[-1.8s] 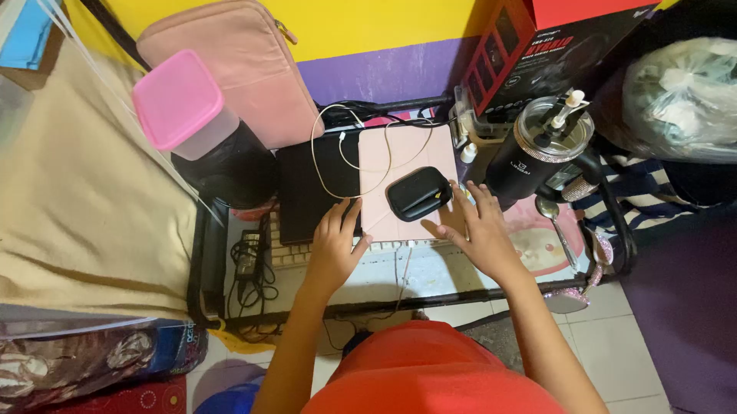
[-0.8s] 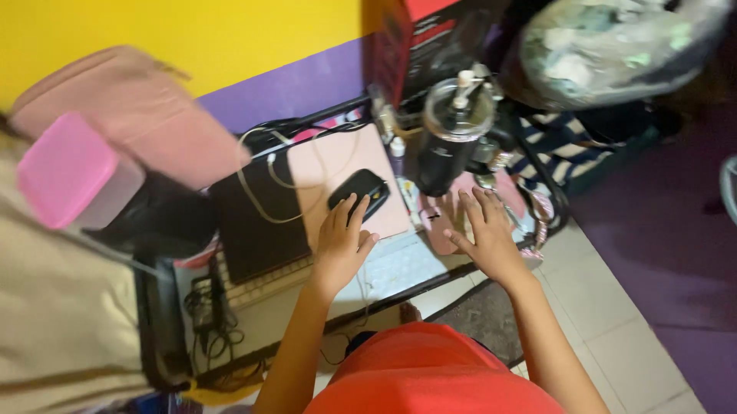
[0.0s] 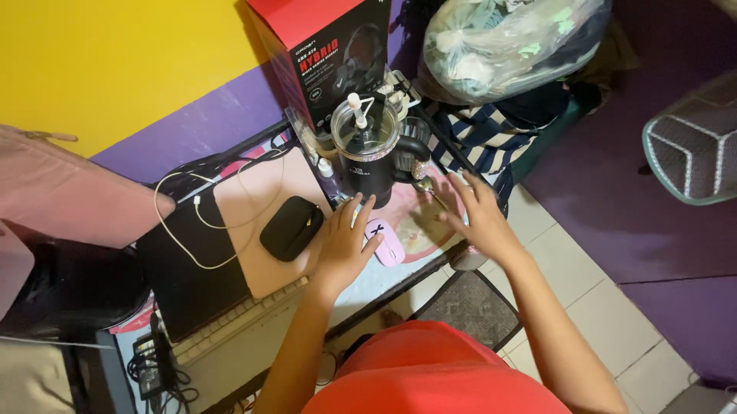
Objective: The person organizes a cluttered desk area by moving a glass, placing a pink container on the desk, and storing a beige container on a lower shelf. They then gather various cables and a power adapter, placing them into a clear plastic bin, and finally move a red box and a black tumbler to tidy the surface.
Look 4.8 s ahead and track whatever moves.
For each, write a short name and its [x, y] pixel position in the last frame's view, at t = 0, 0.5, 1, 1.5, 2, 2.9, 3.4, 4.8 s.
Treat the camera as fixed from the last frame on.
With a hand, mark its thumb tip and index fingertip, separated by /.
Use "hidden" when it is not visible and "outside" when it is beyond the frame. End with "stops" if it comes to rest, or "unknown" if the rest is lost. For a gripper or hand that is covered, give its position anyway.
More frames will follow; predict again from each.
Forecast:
clear greenish glass mug: [413, 132] [416, 140] [460, 156] [447, 224] [378, 275] [363, 278] [379, 273] [246, 358]
metal spoon: [435, 197] [435, 197] [435, 197] [435, 197] [436, 206] [433, 207] [459, 212] [255, 336]
left hand: [381, 235]/[371, 198] [392, 244]/[383, 207] [434, 249]/[426, 199] [454, 264]/[422, 190] [392, 299]/[365, 255] [375, 301]/[345, 258] [387, 300]/[361, 253] [245, 387]/[192, 370]
right hand: [441, 217]/[452, 174] [434, 162]/[428, 144] [465, 184]/[470, 176] [458, 252]/[461, 241] [453, 237]/[453, 221] [454, 236]/[470, 223] [496, 235]/[495, 236] [231, 354]/[226, 347]

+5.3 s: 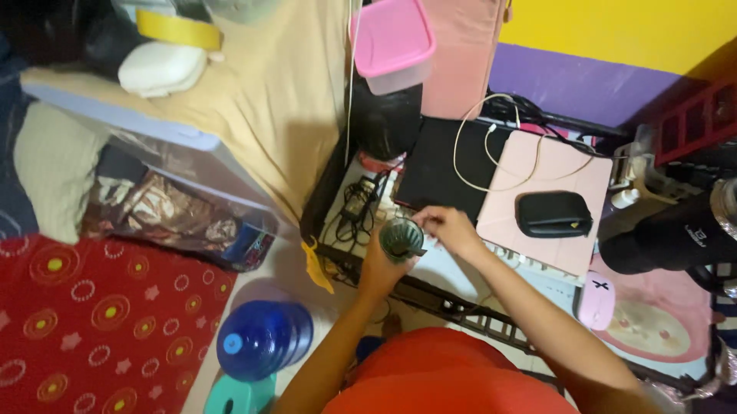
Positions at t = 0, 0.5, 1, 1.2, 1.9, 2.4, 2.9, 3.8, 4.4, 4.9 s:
metal spoon: [411, 233] [403, 244] [398, 246] hidden hidden hidden hidden hidden hidden hidden
plastic container with pink lid: [393, 44] [397, 41] [468, 211] [462, 267] [455, 272] stops
beige lidded container: hidden hidden hidden hidden hidden hidden hidden hidden [392, 341] [368, 325]
long plastic spoon: hidden hidden hidden hidden hidden hidden hidden hidden [461, 299] [393, 253]
left hand: [416, 259]/[391, 224] [409, 254]/[383, 217] [407, 258]/[388, 214] [410, 257]/[389, 214] [412, 259]/[390, 212] [405, 265]/[382, 227] [393, 325]/[388, 301] [393, 298]/[395, 294] [362, 358]/[364, 351] [336, 349]/[335, 348]
right hand: [425, 219]/[417, 210] [415, 47]/[426, 47] [488, 244]/[497, 226] [490, 295]/[492, 276] [494, 277]/[518, 266] [459, 306]/[478, 282] [436, 304]/[443, 293] [410, 306]/[410, 296] [459, 305]/[468, 302] [397, 248]/[401, 245]

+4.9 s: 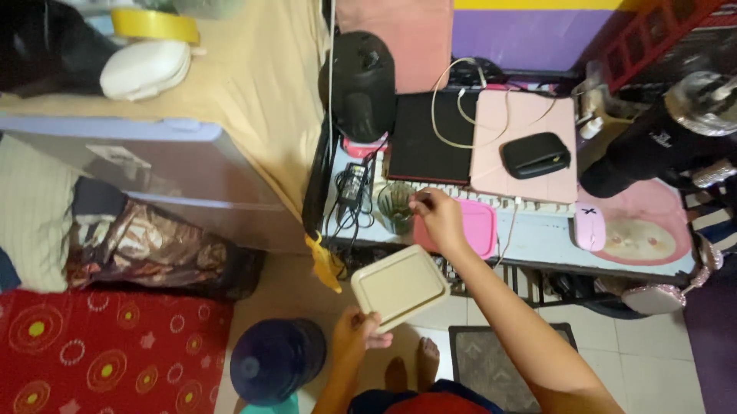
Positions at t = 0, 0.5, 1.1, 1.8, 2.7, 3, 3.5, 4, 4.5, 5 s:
beige lidded container: [400, 287] [412, 287] [545, 340] [623, 382] [516, 312] [514, 292] [544, 251] hidden hidden hidden
long plastic spoon: [410, 208] [437, 208] hidden hidden hidden hidden hidden hidden hidden hidden
left hand: [376, 317]/[373, 317] [386, 312]/[385, 311] [506, 349]/[498, 344] [587, 363]/[564, 344] [499, 301]/[495, 292] [496, 279]/[494, 268] [500, 292]/[496, 277] [513, 278]/[506, 267] [496, 290]/[498, 287] [495, 285]/[494, 288]
right hand: [412, 204]/[416, 201] [465, 212]/[465, 205] [590, 344]/[583, 328] [680, 391]/[664, 369] [540, 317]/[539, 304] [537, 300]/[537, 288] [556, 266]/[553, 259] [531, 207]/[537, 203] [495, 200]/[498, 193] [496, 194]/[500, 187]

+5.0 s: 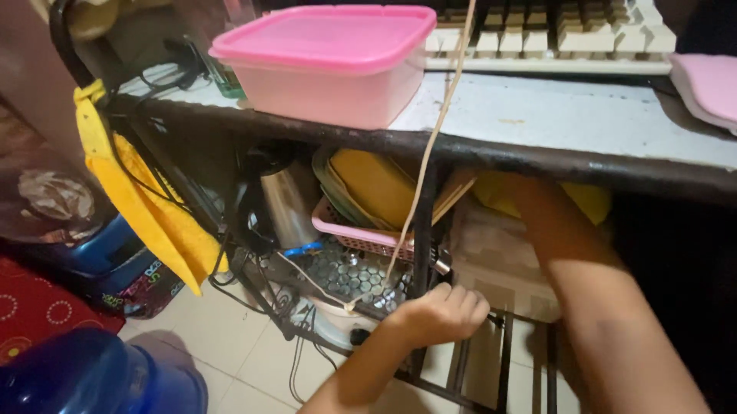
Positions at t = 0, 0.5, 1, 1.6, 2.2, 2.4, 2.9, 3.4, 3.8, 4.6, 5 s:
blue-handled scissors: [302, 250] [302, 250] [293, 259] [321, 283] [392, 290] [384, 284] outside hidden hidden hidden hidden
left hand: [466, 305]/[461, 307] [478, 355]/[478, 349] [295, 270]/[292, 247] [325, 272]/[324, 263] [393, 290]/[394, 276] [387, 282]/[388, 270] outside/[321, 384] outside unknown
right hand: [491, 138]/[502, 130] [458, 157]/[469, 148] [453, 294]/[453, 284] [515, 356]/[513, 352] [478, 390]/[481, 381] [471, 388]/[474, 379] [386, 360]/[320, 366] unknown

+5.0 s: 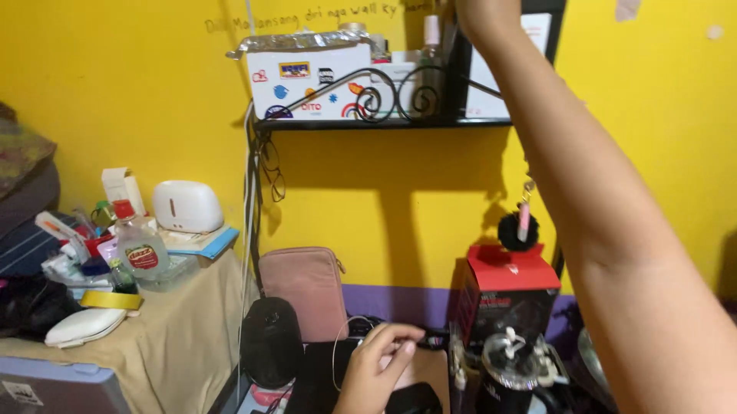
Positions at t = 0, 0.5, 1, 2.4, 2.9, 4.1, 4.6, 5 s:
left hand: [411, 345]/[416, 337] [357, 369]/[362, 360] outside outside outside outside outside outside

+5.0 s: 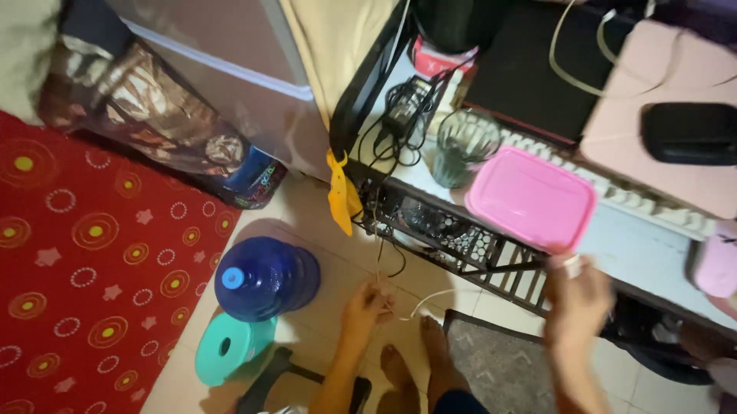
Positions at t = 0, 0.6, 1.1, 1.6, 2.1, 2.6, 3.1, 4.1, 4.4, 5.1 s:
white charging cable: [424, 300] [418, 253] [408, 239] [456, 251] [438, 237] [443, 240] [445, 235] [451, 232] stops
glittery power adapter: hidden hidden hidden hidden hidden [407, 172] [402, 167] [401, 146] [401, 146] [403, 141]
left hand: [383, 292]/[384, 283] [409, 249]/[412, 239] [416, 145]/[404, 134] [415, 144]/[408, 134] [408, 155]/[403, 147] [408, 182]/[392, 161] [394, 167]/[395, 156] [389, 140]/[382, 133] [388, 141]/[380, 132] [389, 138]/[381, 127]
right hand: [562, 266]/[556, 268] [421, 237]/[417, 228] [412, 245]/[409, 237] [456, 158]/[454, 151] [411, 138]/[408, 132] [428, 140]/[424, 134] [437, 125]/[433, 119] [436, 124]/[431, 119] [438, 128]/[433, 123] [432, 140]/[426, 135]

